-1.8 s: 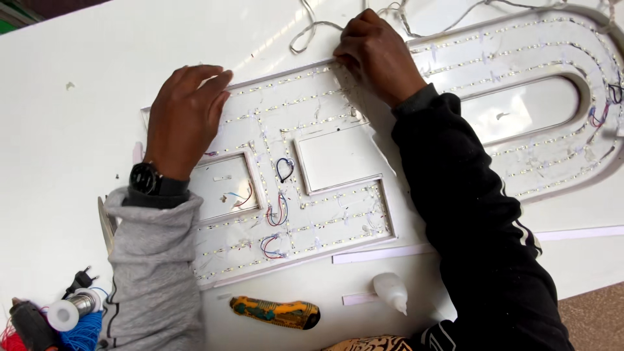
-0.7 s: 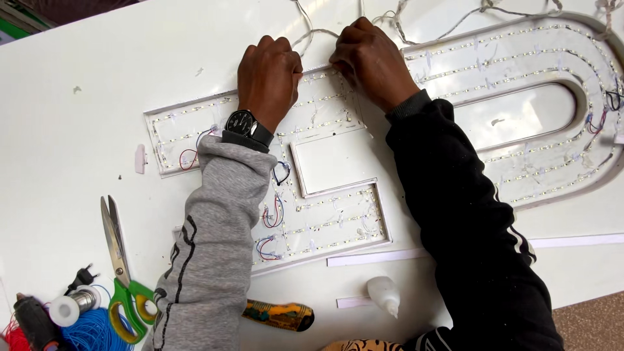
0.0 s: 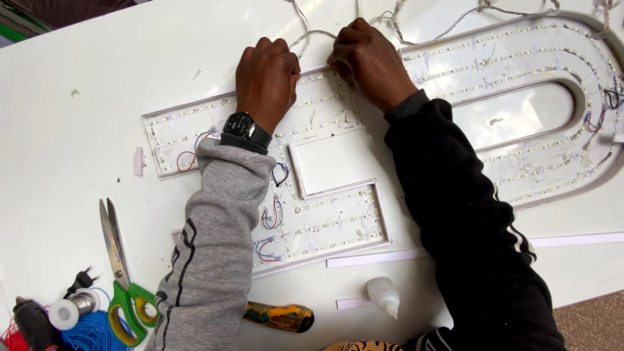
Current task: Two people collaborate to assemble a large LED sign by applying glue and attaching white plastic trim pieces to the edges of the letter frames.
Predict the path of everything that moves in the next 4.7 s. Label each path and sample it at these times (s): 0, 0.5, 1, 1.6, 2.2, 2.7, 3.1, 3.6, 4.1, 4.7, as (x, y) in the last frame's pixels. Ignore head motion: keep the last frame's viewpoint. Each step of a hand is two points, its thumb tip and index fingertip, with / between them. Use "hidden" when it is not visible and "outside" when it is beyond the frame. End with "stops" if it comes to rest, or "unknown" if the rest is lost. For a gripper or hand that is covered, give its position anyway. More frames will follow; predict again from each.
left hand: (294, 77)/(293, 79) (294, 75)/(293, 76) (299, 76)/(296, 74) (268, 85)/(262, 78) (262, 85)/(260, 86) (250, 89)/(247, 85) (245, 91)/(242, 91) (243, 88)/(240, 89) (244, 90)/(240, 89) (206, 102)/(203, 97)
right hand: (337, 63)/(332, 64) (323, 67)/(320, 63) (322, 65)/(321, 64) (320, 68)/(317, 63) (322, 69)/(317, 65) (323, 68)/(317, 63) (321, 70)/(317, 65) (322, 69)/(316, 64) (260, 86)/(252, 79) (260, 87)/(255, 84)

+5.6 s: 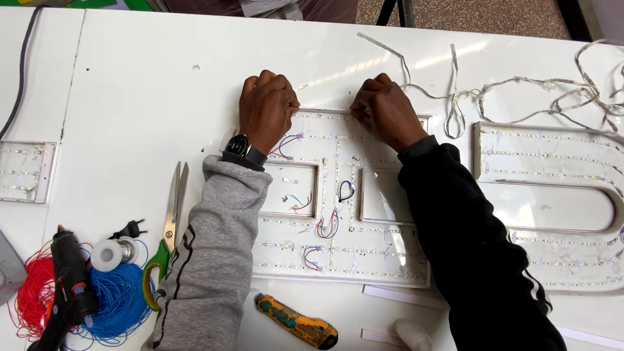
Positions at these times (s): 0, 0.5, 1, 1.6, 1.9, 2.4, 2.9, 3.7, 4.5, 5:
left hand: (293, 107)/(296, 109) (292, 108)/(294, 108) (294, 108)/(294, 108) (256, 105)/(258, 102) (256, 106)/(256, 105) (255, 109)/(254, 106) (250, 107)/(249, 104) (310, 138)/(301, 107) (279, 138)/(288, 125) (287, 154)/(289, 146)
right hand: (357, 115)/(355, 110) (318, 112)/(316, 107) (318, 112)/(317, 107) (318, 113)/(316, 107) (318, 113)/(316, 107) (318, 111)/(318, 112) (318, 108)/(318, 111) (384, 149)/(391, 115) (468, 209)/(490, 173) (528, 293)/(528, 284)

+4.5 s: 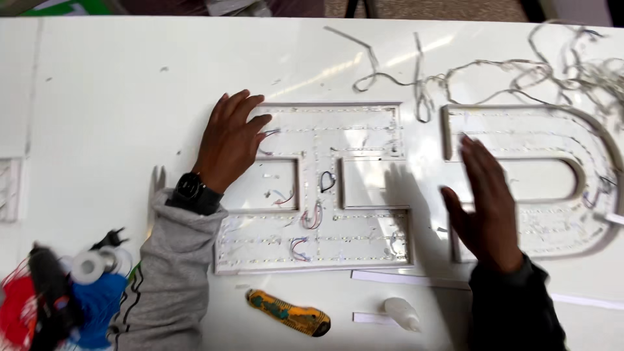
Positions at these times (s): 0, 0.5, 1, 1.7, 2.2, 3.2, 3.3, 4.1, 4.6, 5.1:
short white plastic trim strip: (376, 319) (376, 319) (376, 319) (376, 319) (376, 319) (383, 326) (387, 342) (426, 191) (398, 251) (384, 300)
left hand: (260, 133)/(267, 120) (269, 148)/(270, 140) (272, 236)/(284, 218) (256, 264)/(265, 258) (260, 264)/(271, 260) (269, 270)/(274, 262) (268, 269)/(273, 261) (386, 180)/(398, 169) (375, 248)/(378, 239) (366, 308)/(367, 301)
right hand: (443, 185)/(460, 150) (504, 260)/(504, 251) (492, 265)/(488, 256) (487, 256)/(471, 255) (483, 261)/(467, 261) (411, 342)/(415, 336) outside/(422, 350) (463, 213)/(471, 208) (432, 259)/(432, 253) (415, 305)/(414, 300)

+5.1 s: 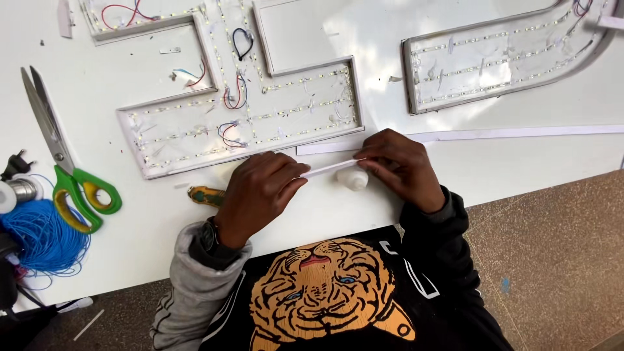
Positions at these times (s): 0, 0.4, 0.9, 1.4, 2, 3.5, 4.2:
short white plastic trim strip: (331, 168) (335, 165) (359, 56) outside outside outside outside
left hand: (306, 178)/(306, 171) (301, 173)/(303, 168) (289, 115)/(287, 100) outside outside outside outside
right hand: (358, 163)/(355, 157) (366, 162)/(364, 155) (385, 67)/(391, 62) outside outside outside outside

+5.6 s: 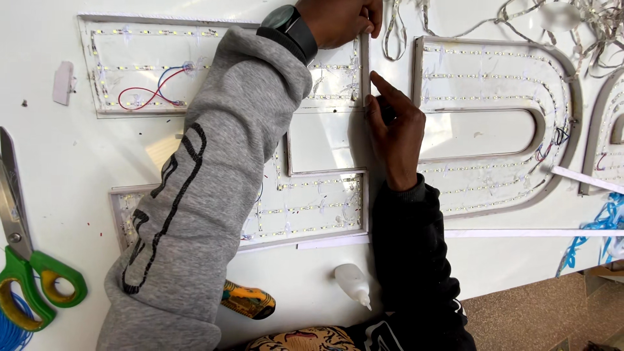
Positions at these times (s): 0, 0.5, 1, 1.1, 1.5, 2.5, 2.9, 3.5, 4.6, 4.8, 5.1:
right hand: (371, 100)/(374, 74) (372, 100)/(375, 74) (371, 99)/(373, 72) (372, 98)/(373, 72) (370, 98)/(373, 73) (370, 97)/(373, 73) (370, 99)/(372, 74) (373, 100)/(375, 74) (380, 96)/(374, 100) stops

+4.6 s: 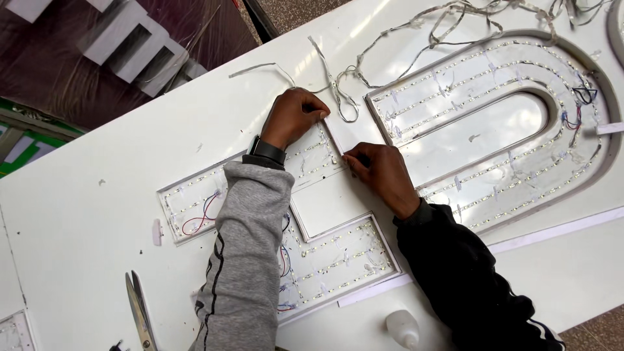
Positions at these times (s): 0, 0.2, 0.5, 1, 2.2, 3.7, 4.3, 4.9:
short white plastic trim strip: (332, 139) (332, 140) (332, 139) (333, 141) (332, 143) (286, 323) (290, 315) (287, 312)
small white glue bottle: (403, 328) (403, 328) (403, 328) (403, 328) (403, 328) (403, 328) (413, 218) (355, 111)
left hand: (324, 115)/(328, 111) (324, 116)/(328, 111) (324, 116)/(328, 111) (321, 118)/(322, 110) (340, 166)/(321, 96) (282, 331)/(284, 315) (287, 325)/(286, 307) (282, 319)/(285, 301)
right hand: (345, 157)/(345, 162) (346, 158)/(346, 162) (347, 157)/(346, 161) (347, 157)/(348, 161) (346, 157)/(346, 161) outside/(408, 317) (416, 239)/(409, 211) (353, 110)/(357, 109)

